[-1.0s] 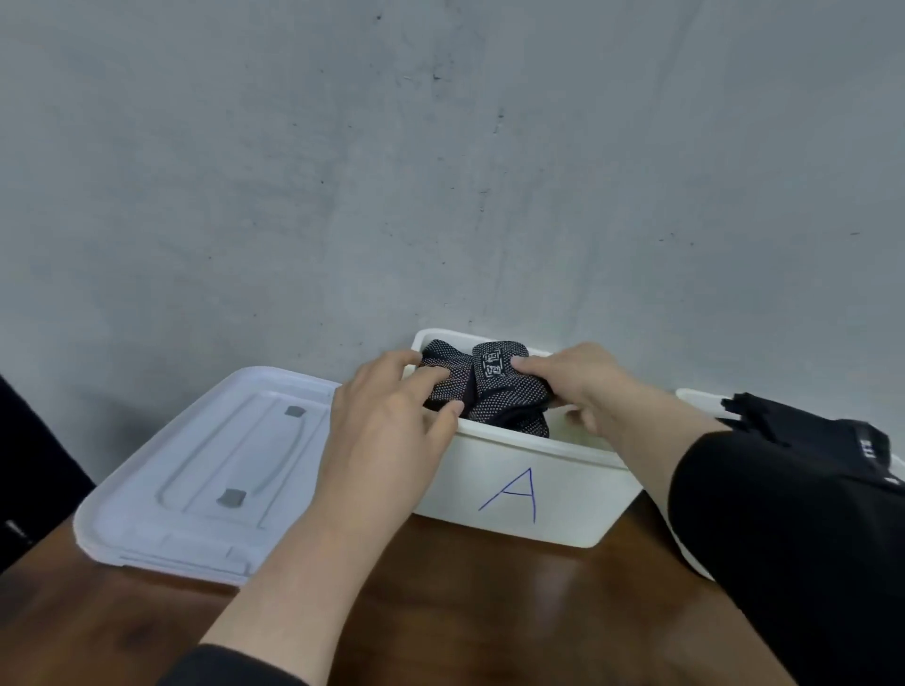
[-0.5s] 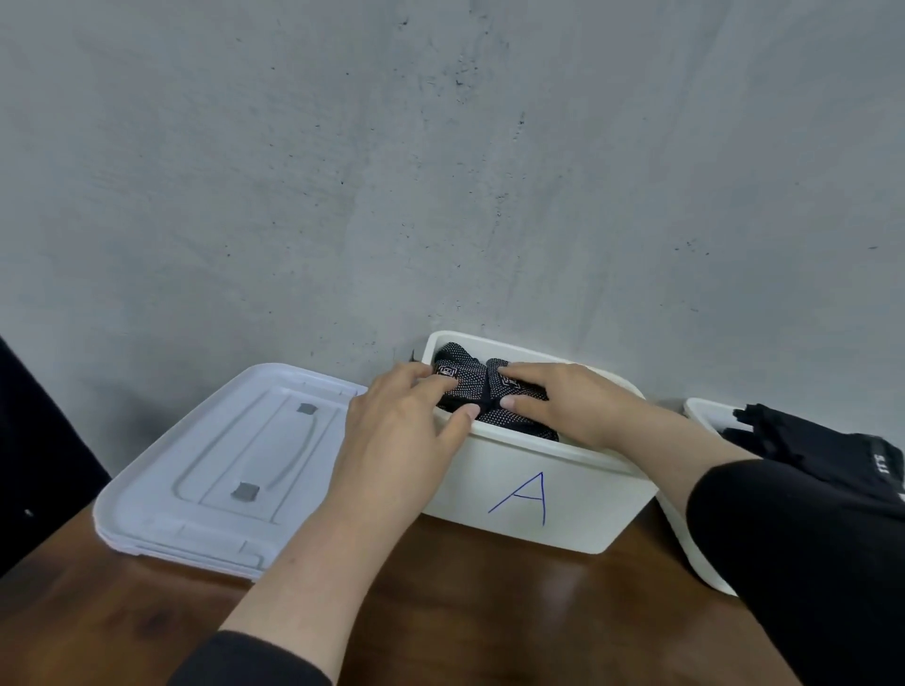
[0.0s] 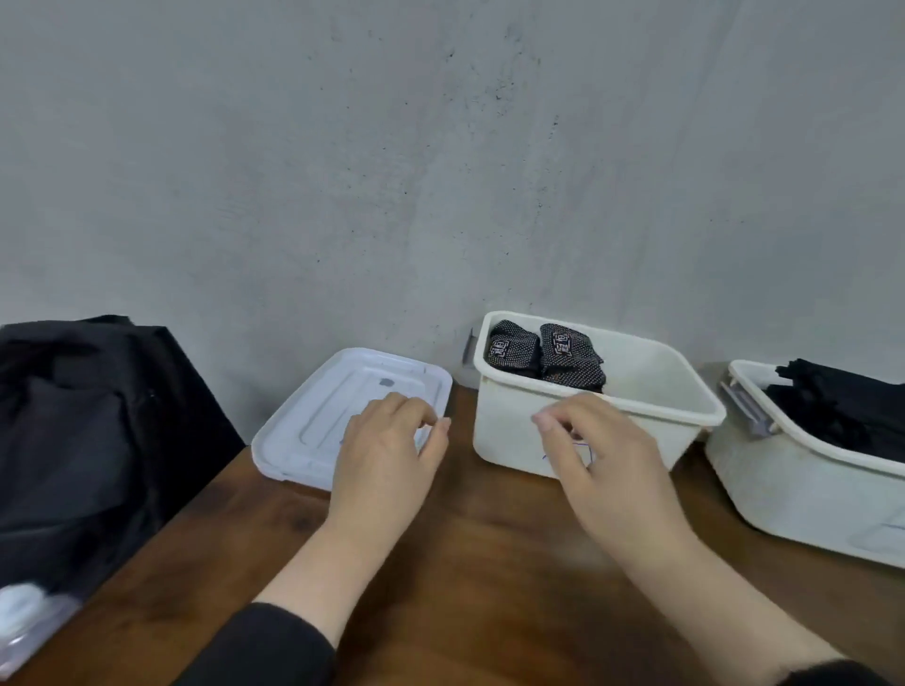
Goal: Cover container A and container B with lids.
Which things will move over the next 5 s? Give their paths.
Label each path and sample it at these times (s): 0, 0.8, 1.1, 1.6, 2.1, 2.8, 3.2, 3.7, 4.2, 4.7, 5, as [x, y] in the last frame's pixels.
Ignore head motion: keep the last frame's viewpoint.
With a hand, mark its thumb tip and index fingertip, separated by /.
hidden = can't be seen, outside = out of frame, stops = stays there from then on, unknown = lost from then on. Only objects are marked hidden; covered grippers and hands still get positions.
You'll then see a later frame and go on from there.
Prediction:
white plastic lid with gray handle: [351, 410] [358, 423] [357, 400] [469, 268] [628, 295] [589, 357] [587, 363] [588, 363] [590, 359] [602, 359] [602, 359]
white plastic lid with gray handle: hidden hidden [403, 430] [403, 430] [403, 430] [403, 430] [403, 430] [403, 430] [403, 430] [403, 430] [383, 485]
left hand: [441, 421]/[430, 432] [382, 486]/[383, 495] [357, 435]/[372, 424] [351, 295]/[373, 300] [485, 255]/[492, 257] [503, 335]/[501, 323] [499, 339]/[495, 325] [503, 350]/[488, 347] [490, 323]/[466, 306] [387, 522]/[376, 527] [439, 565]/[428, 583]
right hand: [544, 420]/[538, 435] [469, 565]/[470, 525] [471, 561]/[472, 515] [597, 454]/[634, 396] [769, 317]/[753, 330] [704, 391]/[685, 387] [698, 389]/[694, 410] [688, 391]/[684, 395] [701, 372]/[702, 354] [520, 591]/[529, 521] [514, 631]/[524, 549]

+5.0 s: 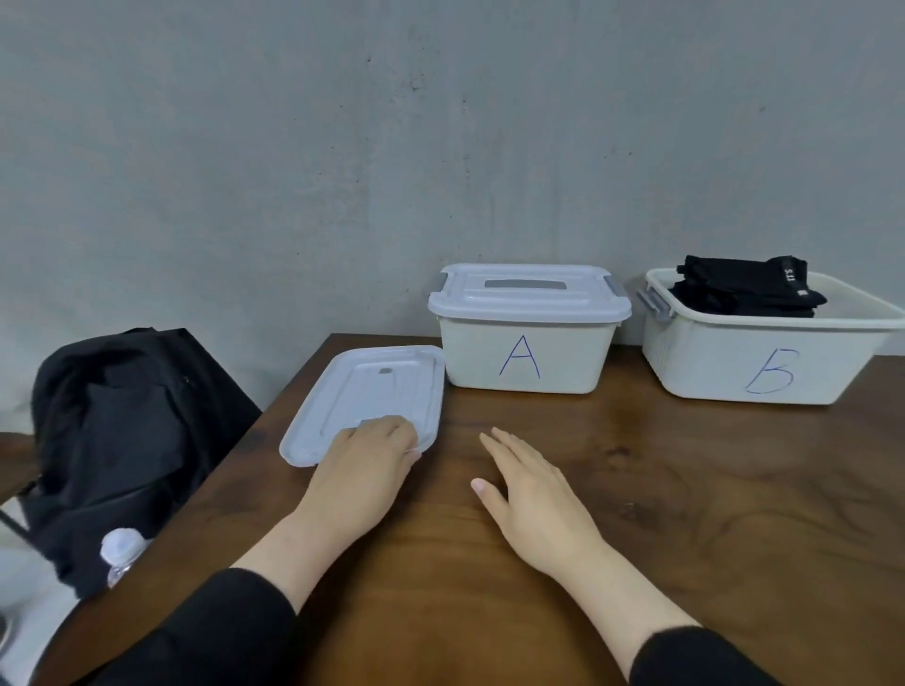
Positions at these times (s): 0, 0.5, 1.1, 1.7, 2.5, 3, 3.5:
white plastic lid with gray handle: [371, 397] [526, 402] [820, 242] [772, 280] [758, 305] stops
left hand: [418, 441]/[412, 453] [511, 278]/[504, 326] [696, 240]/[703, 224] [695, 267]/[699, 260] [689, 290]/[677, 273] [682, 292]/[660, 296] [677, 295]/[667, 290]
right hand: [477, 474]/[482, 426] [586, 392]/[603, 359] outside [902, 283]/[871, 291] [883, 310]/[869, 311] [884, 304]/[892, 321] [871, 297]/[870, 311]

